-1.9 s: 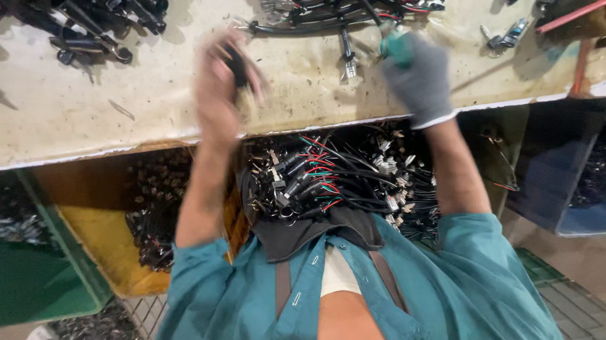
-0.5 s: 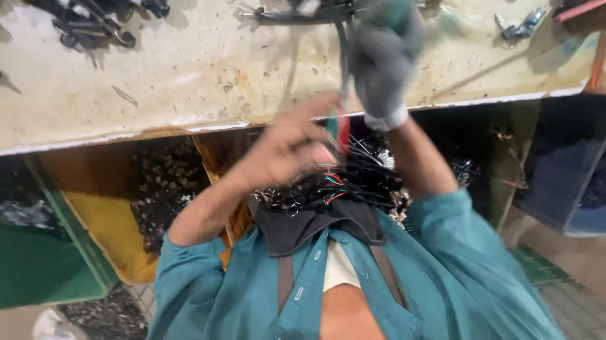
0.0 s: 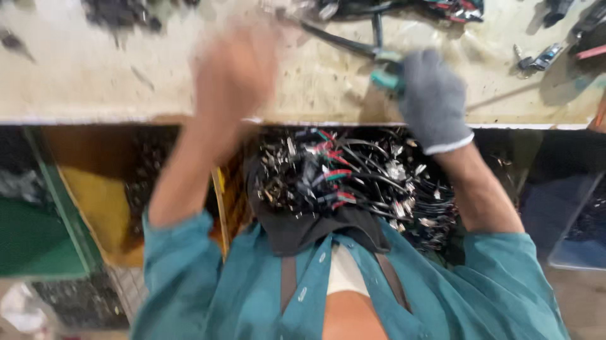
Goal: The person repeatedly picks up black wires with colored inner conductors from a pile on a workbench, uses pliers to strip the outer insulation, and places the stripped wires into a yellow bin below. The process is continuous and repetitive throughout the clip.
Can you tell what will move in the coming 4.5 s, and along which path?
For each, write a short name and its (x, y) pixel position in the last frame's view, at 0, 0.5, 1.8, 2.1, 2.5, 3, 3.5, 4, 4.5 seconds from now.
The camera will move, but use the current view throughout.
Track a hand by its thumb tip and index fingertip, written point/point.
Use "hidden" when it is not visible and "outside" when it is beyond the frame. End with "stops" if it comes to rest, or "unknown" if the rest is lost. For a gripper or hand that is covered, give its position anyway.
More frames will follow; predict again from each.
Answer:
teal-handled pliers: (388, 76) (424, 81) hidden (346, 72) (369, 68) (415, 66) (355, 94) (444, 131) (392, 94)
black cable with colored leads: (341, 42) (348, 42) (366, 165) hidden hidden hidden hidden hidden hidden
black key switch barrel: hidden hidden hidden hidden hidden (290, 108) (306, 110) (320, 122) (308, 156)
black cable with colored leads: hidden hidden hidden hidden hidden (348, 50) (331, 57) (322, 58) (307, 64)
left hand: (275, 23)/(268, 25) (305, 13)/outside (297, 153)/(309, 133) outside (244, 19)/outside (304, 111)/(299, 72) (319, 111)/(323, 100) (336, 128)/(338, 109) (333, 158)/(340, 103)

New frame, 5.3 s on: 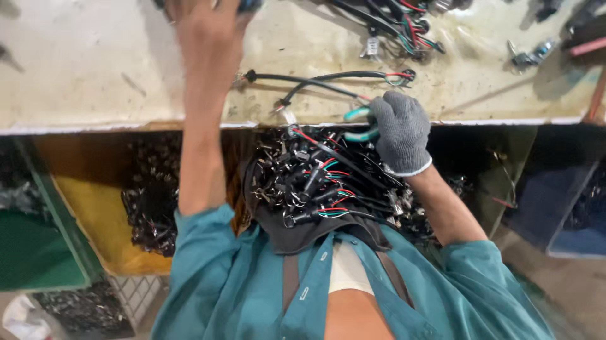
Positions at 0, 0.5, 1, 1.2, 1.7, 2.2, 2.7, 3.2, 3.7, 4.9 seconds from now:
teal-handled pliers: (365, 125) (368, 119) (369, 151) (407, 173) (519, 163) (395, 88) (377, 105) (350, 178) (500, 152) (375, 109)
black key switch barrel: (241, 5) (357, 260) (324, 134) (317, 130) (327, 144) hidden hidden hidden hidden hidden
black cable with colored leads: (308, 81) (323, 72) (333, 66) (374, 82) (331, 71) (358, 168) hidden hidden hidden hidden
black key switch barrel: (248, 5) (248, 5) (248, 5) (248, 5) (248, 5) (248, 5) (243, 62) (323, 145) (318, 147) hidden
black cable with colored leads: (341, 76) (341, 76) (341, 76) (341, 76) (341, 76) (337, 76) (334, 75) (333, 72) (315, 76) hidden
left hand: (254, 30)/(241, 16) (347, 261)/(368, 241) (336, 137)/(349, 106) (336, 140)/(341, 105) (340, 157)/(344, 130) (304, 147)/(324, 125) (234, 71)/(246, 40) (339, 142)/(348, 129) (336, 151)/(344, 136) (263, 75)/(247, 52)
right hand: (375, 119)/(371, 106) (374, 124)/(378, 102) (339, 174)/(334, 150) (334, 171)/(332, 150) (380, 147)/(392, 140) (401, 88)/(409, 73) (384, 106)/(383, 87) (346, 157)/(344, 143) (384, 144)/(390, 142) (379, 100)/(388, 92)

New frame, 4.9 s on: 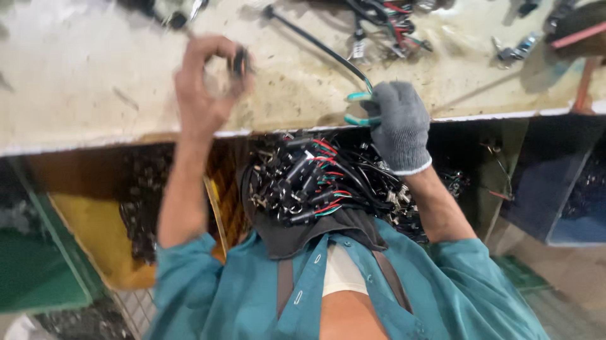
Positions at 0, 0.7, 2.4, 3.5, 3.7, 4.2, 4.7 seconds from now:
teal-handled pliers: (365, 109) (403, 79) (375, 56) (375, 56) (373, 66) (333, 163) (375, 101)
black key switch barrel: (239, 64) (287, 129) hidden hidden hidden hidden hidden
black cable with colored leads: (322, 47) (347, 42) hidden hidden hidden hidden hidden
black key switch barrel: hidden hidden hidden (177, 37) (223, 79) (290, 124) (306, 123)
black cable with colored leads: hidden hidden hidden outside outside (317, 36) (329, 37)
left hand: (252, 82)/(235, 61) (293, 131)/(298, 114) outside (192, 54)/(182, 26) (224, 86)/(227, 48) (303, 130)/(308, 114) (316, 123)/(318, 103)
right hand: (368, 100)/(377, 92) (370, 97)/(379, 83) (374, 59)/(381, 42) (370, 59)/(379, 42) (366, 59)/(375, 47) (332, 151)/(323, 129) (337, 116)/(343, 115)

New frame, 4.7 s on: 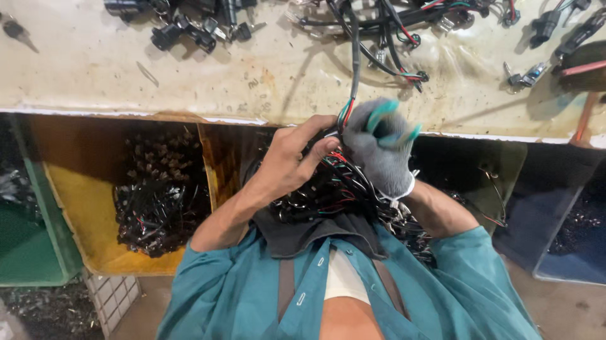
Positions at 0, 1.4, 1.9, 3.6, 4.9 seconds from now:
teal-handled pliers: (390, 127) (383, 112) (428, 92) (355, 103) (449, 127)
black cable with colored leads: hidden (344, 53) (389, 45) hidden hidden
black cable with colored leads: hidden hidden hidden (344, 40) (305, 95)
left hand: (333, 139)/(336, 120) outside (342, 129)/(352, 116) unknown
right hand: (352, 136)/(358, 135) (389, 114)/(394, 94) (392, 110)/(403, 71) (362, 99)/(365, 89) (374, 124)/(375, 125)

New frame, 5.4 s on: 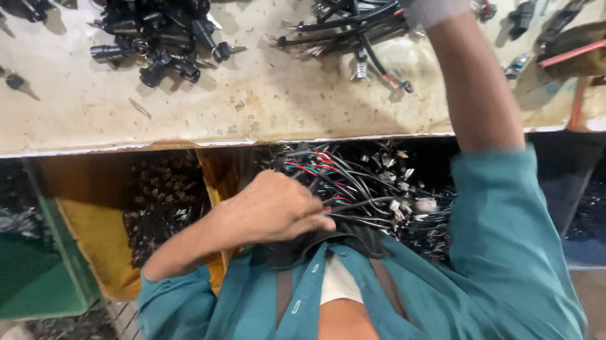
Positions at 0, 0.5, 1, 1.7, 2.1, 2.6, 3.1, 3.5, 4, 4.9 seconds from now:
teal-handled pliers: (422, 128) (416, 125) (411, 122) (377, 75) (359, 134) (391, 169) (455, 185) (393, 89) (365, 125) (372, 169)
black key switch barrel: (303, 215) (298, 236) (298, 236) (298, 236) (298, 236) hidden hidden hidden hidden hidden
black cable with colored leads: (369, 201) (356, 208) (356, 208) (356, 208) (356, 208) (356, 208) hidden hidden hidden hidden
black key switch barrel: hidden hidden (176, 87) (211, 85) (248, 133) (310, 152) (316, 170) (309, 194) hidden hidden
black cable with colored leads: hidden hidden (325, 107) (319, 97) (304, 121) (362, 90) (320, 97) (362, 211) hidden hidden
black key switch barrel: hidden hidden (198, 86) (225, 75) (225, 75) (225, 75) (225, 75) (225, 75) (206, 95) (302, 160)
black cable with colored leads: hidden hidden (322, 99) (326, 97) (326, 97) (326, 97) (326, 97) (326, 97) (300, 92) (263, 119)
left hand: (324, 218)/(302, 207) (200, 59)/(166, 26) (201, 99)/(184, 78) (212, 88)/(216, 76) (237, 133)/(256, 117) (317, 154)/(327, 140) (331, 173)/(334, 150) (317, 214)/(322, 184) (214, 106)/(213, 79) (322, 160)/(321, 143)

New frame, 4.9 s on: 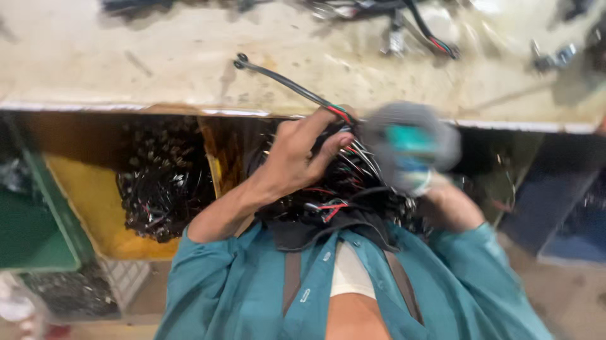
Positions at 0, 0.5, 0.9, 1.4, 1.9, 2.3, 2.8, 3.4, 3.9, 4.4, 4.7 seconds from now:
teal-handled pliers: (409, 156) (466, 55) (447, 61) (428, 68) (375, 112) (442, 80) (407, 25) (413, 35) (388, 24) (334, 53) (450, 90)
black key switch barrel: (327, 137) (322, 138) (331, 167) (331, 167) hidden hidden hidden hidden hidden hidden hidden
black key switch barrel: hidden hidden hidden (235, 38) (324, 100) (328, 99) (240, 27) (224, 54) stops
black cable with colored leads: (419, 21) (419, 21) (415, 1) (415, 18) (383, 37) (384, 30) (317, 11) (297, 37) stops
black key switch barrel: hidden hidden hidden hidden hidden hidden hidden (147, 47) (113, 47) (137, 52) (206, 94)
bunch of black cables: hidden hidden hidden outside outside outside outside (384, 12) (376, 30) (407, 19) (396, 20)
left hand: (347, 139)/(348, 120) (349, 170)/(381, 127) unknown
right hand: (377, 138)/(379, 130) (422, 60)/(423, 52) (439, 64)/(449, 48) (422, 68)/(442, 49) (346, 107)/(353, 96) (368, 70)/(374, 74) (391, 21)/(396, 9) (439, 36)/outside (391, 36)/(404, 30) (354, 51)/(358, 28) (406, 64)/(424, 36)

